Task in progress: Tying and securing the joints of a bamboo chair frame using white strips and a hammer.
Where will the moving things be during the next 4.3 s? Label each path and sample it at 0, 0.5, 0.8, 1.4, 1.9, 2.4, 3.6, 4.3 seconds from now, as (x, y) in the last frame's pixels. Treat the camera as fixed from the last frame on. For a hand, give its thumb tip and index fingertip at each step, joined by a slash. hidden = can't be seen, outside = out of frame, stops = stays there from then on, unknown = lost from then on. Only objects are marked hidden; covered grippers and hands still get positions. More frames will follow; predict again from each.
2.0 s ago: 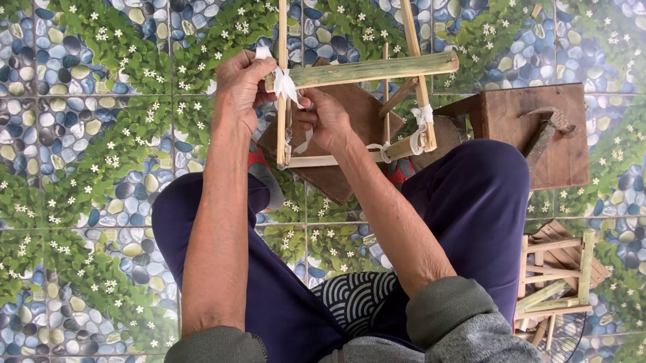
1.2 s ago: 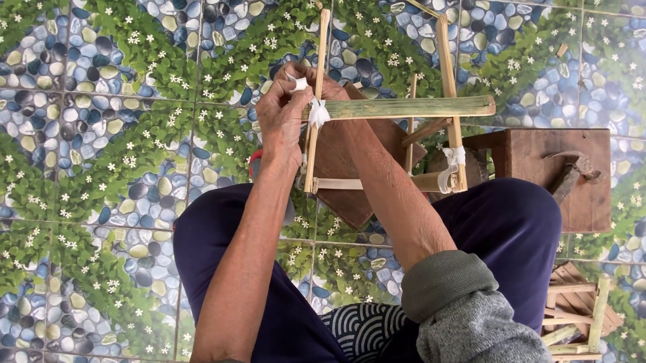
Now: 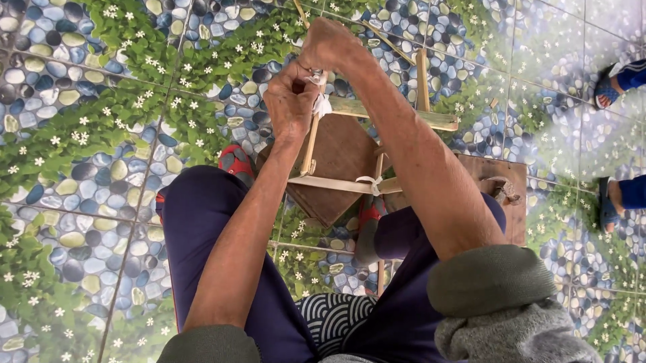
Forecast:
bamboo chair frame: (363, 146) (368, 150) (368, 150) (369, 148) (372, 146) (369, 147) (351, 161) (354, 158)
white tying strip: (320, 101) (322, 97) (322, 103) (322, 108) (320, 106) (310, 103) hidden (287, 123)
green bamboo slat: (368, 111) (401, 126) (401, 127) (389, 120) (402, 119) (392, 122) (359, 150) (373, 158)
left hand: (313, 88)/(309, 88) (309, 86)/(311, 82) (305, 84)/(308, 83) (303, 84)/(298, 84) (303, 93)/(298, 101) (290, 97)/(293, 94) (283, 111)/(268, 98) (285, 111)/(272, 100)
right hand: (309, 68)/(313, 65) (346, 47)/(342, 54) (352, 83)/(347, 92) (353, 149)/(339, 154) (330, 139)/(319, 150) (307, 132)/(297, 129) (285, 104)/(288, 113) (286, 142)/(291, 131)

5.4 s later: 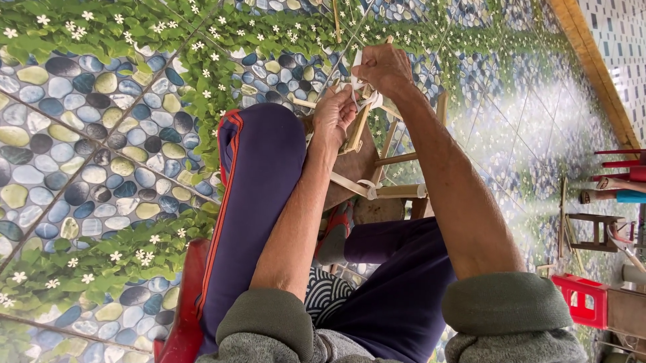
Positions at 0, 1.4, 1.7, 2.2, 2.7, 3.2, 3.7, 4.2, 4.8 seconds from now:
white tying strip: (363, 91) (368, 103) (362, 97) (363, 102) (367, 103) (365, 101) (357, 111) (372, 97) (366, 103)
left hand: (351, 86)/(348, 86) (355, 98)/(353, 106) (352, 93)/(354, 97) (352, 87)/(355, 93) (351, 94)/(355, 96) (352, 90)/(351, 105) (352, 91)/(353, 107) (353, 92)/(346, 110) (356, 90)/(354, 105)
right hand: (353, 71)/(364, 72) (353, 89)/(353, 87) (362, 107)/(361, 91) (364, 95)/(360, 92) (351, 90)/(364, 91) (374, 96)/(375, 97) (364, 101)/(360, 107) (375, 72)/(376, 73) (367, 87)/(370, 90)

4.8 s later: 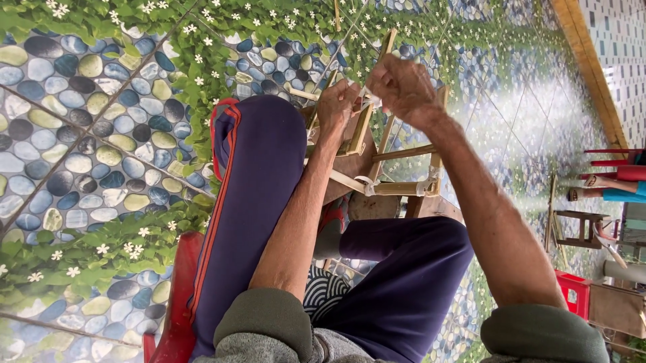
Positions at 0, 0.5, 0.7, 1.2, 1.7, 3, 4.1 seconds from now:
white tying strip: (369, 98) (371, 102) (366, 99) (374, 110) (377, 105) (373, 100) (358, 104)
left hand: (359, 83)/(357, 99) (344, 85)/(350, 95) (344, 86)/(350, 95) (341, 86)/(349, 89) (338, 86)/(349, 88) (363, 106)/(364, 104) (348, 106)/(350, 105)
right hand: (372, 81)/(375, 84) (384, 123)/(384, 130) (375, 108)/(376, 112) (395, 122)/(392, 128) (403, 108)/(399, 113) (379, 113)/(381, 117) (352, 98)/(348, 64)

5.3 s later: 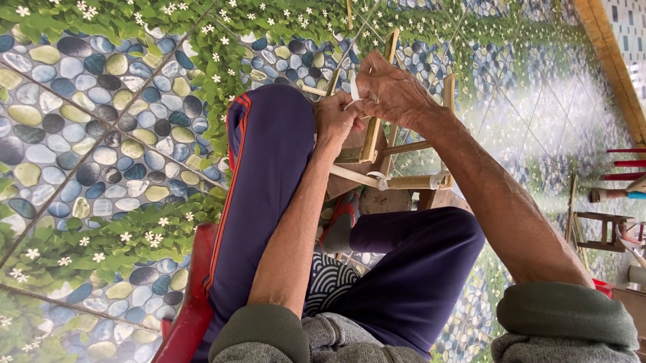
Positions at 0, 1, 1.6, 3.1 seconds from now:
white tying strip: (356, 99) (362, 104) (369, 98) (391, 93)
left hand: (364, 100)/(356, 111) (360, 107)/(356, 106) (360, 103)/(361, 99) (325, 126)/(325, 119)
right hand: (362, 101)/(367, 96) (366, 100)/(360, 95) (365, 100)/(369, 95) (459, 285)/(494, 266)

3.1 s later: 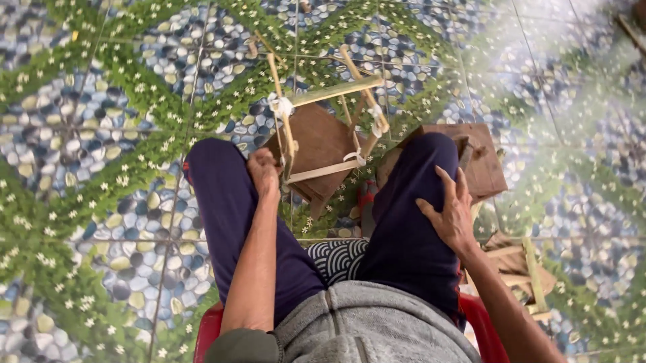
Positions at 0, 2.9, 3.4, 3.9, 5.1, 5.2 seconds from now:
left hand: (267, 155)/(266, 150) (323, 226)/(315, 228) (311, 202)/(309, 195) (295, 159)/(277, 133) (297, 143)/(303, 131) (297, 143)/(303, 130)

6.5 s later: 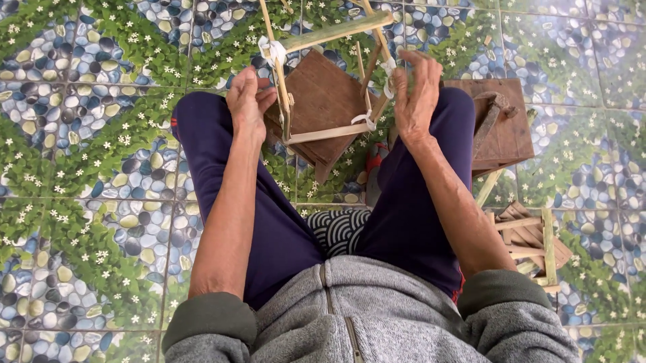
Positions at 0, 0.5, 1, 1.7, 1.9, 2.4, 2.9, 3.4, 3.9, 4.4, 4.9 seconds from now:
bamboo chair frame: (333, 76) (328, 65) (328, 57) (328, 57) (328, 58) (328, 56) (324, 57) (322, 58) (319, 53) stops
left hand: (250, 72)/(253, 68) (262, 53)/(279, 62) (264, 51)/(284, 56) (263, 51)/(278, 55) (263, 52)/(278, 57) (268, 56)/(278, 58) (275, 61)/(275, 58) (274, 59)/(267, 50) (270, 50)/(261, 52) stops
right hand: (399, 70)/(398, 57) (305, 51)/(306, 21) (303, 37)/(301, 24) (305, 40)/(302, 27) (305, 40)/(302, 27) (304, 40)/(302, 26) stops

